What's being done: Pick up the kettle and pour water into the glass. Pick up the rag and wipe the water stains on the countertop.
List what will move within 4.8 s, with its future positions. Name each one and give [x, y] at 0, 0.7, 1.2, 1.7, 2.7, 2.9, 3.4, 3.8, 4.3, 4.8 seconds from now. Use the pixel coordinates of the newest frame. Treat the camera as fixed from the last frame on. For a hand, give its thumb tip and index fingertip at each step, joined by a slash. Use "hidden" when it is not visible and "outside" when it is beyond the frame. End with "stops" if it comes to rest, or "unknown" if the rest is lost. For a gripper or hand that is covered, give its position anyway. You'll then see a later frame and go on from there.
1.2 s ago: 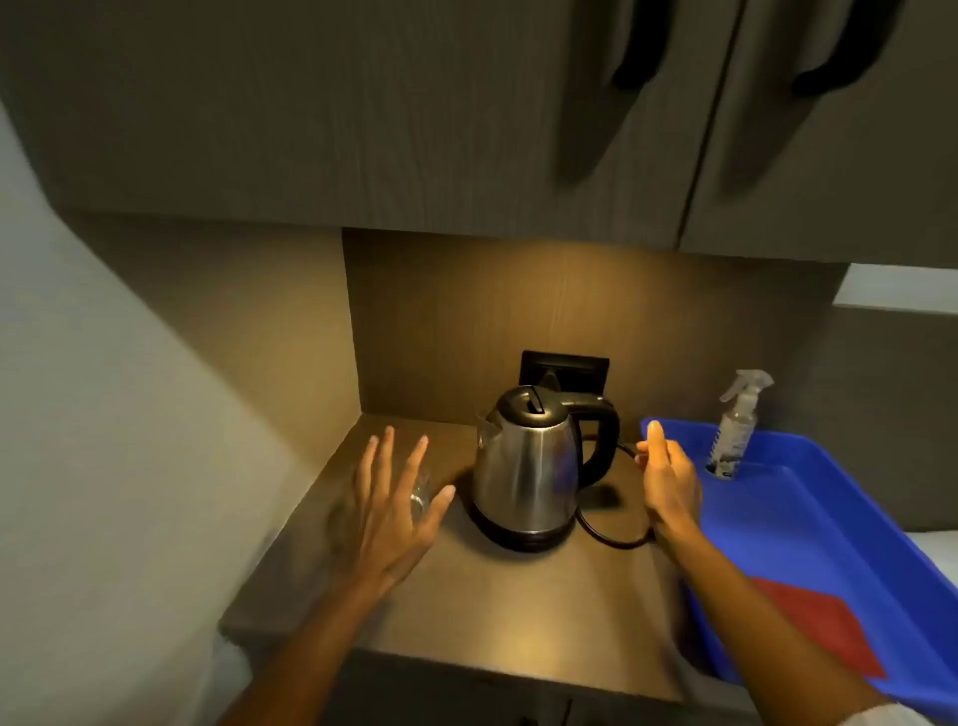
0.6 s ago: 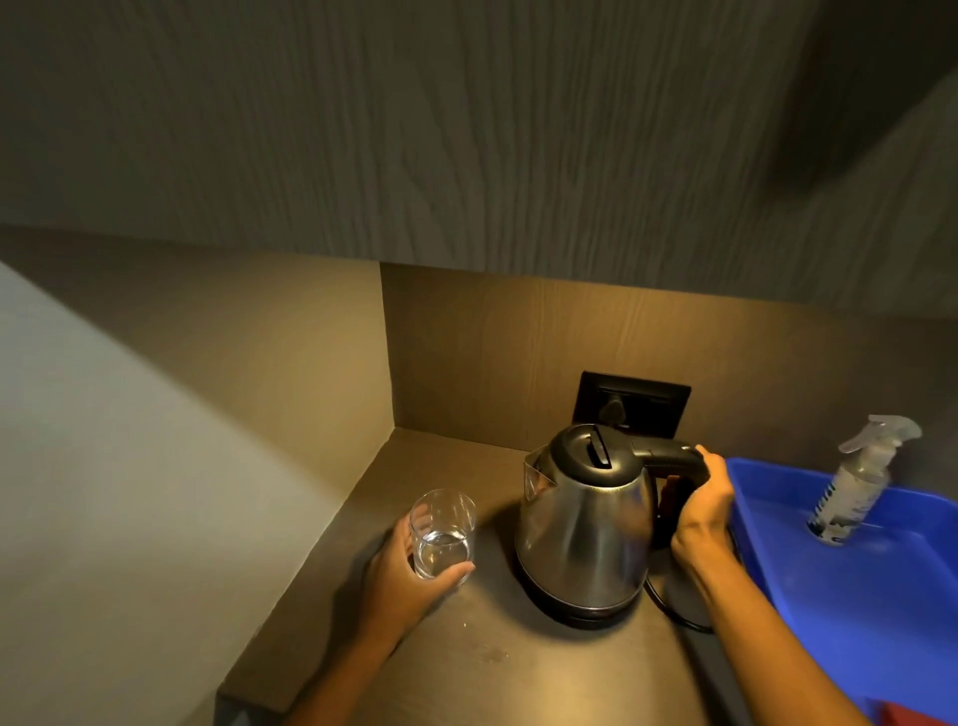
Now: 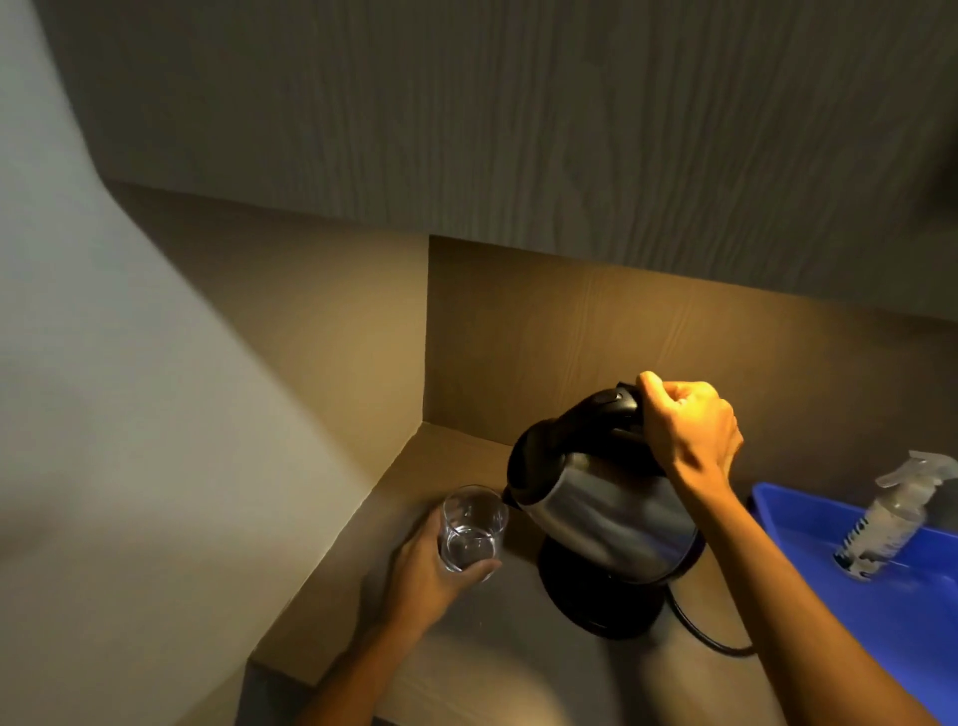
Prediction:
stainless steel electric kettle: [606, 494] [583, 474] [578, 461] [598, 494] [622, 528] stops
clear drinking glass: [473, 531] [474, 528] [471, 529] [472, 529] [473, 534] [473, 534] [473, 534] [473, 534] [473, 534] [453, 510]
red folded rag: outside outside outside outside outside outside outside outside [576, 697] [501, 632]
left hand: [500, 566]/[454, 502] [502, 566]/[457, 502] [502, 568]/[460, 501] [501, 566]/[460, 498] [492, 568]/[436, 502] [624, 630]/[625, 586] outside [841, 725]/[797, 638] [491, 580]/[436, 520] [486, 541]/[433, 484]
right hand: [651, 376]/[661, 429] [573, 350]/[605, 403] [548, 358]/[583, 393] [644, 374]/[651, 426] [773, 502]/[727, 510] [851, 576]/[829, 573] outside [868, 690]/[890, 642] [561, 692]/[575, 632] [438, 645]/[472, 595]

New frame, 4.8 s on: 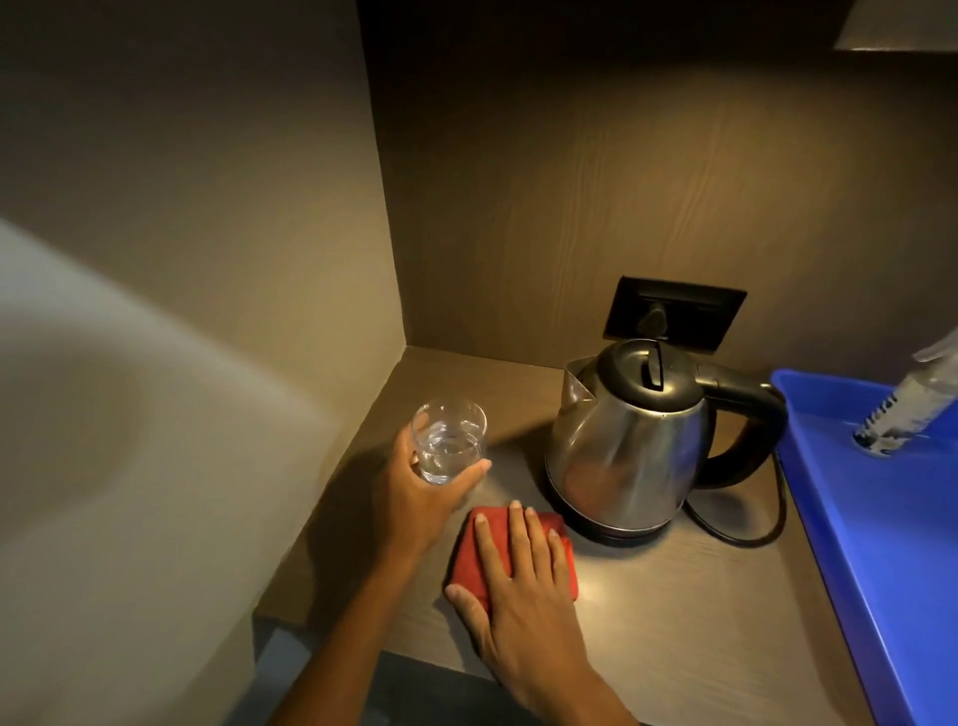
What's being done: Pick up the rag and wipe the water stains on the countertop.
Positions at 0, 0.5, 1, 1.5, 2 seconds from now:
clear drinking glass: [448, 440] [366, 467] [452, 479] [469, 491] [469, 491]
red folded rag: [512, 558] [451, 486] [598, 615] [605, 623] outside
left hand: [487, 469]/[423, 415] [409, 487]/[343, 432] [489, 514]/[431, 450] [506, 548]/[455, 474] [887, 598]/[862, 586]
right hand: [447, 580]/[479, 522] [415, 517]/[422, 459] [555, 641]/[560, 564] [609, 607]/[636, 586] [943, 585]/outside

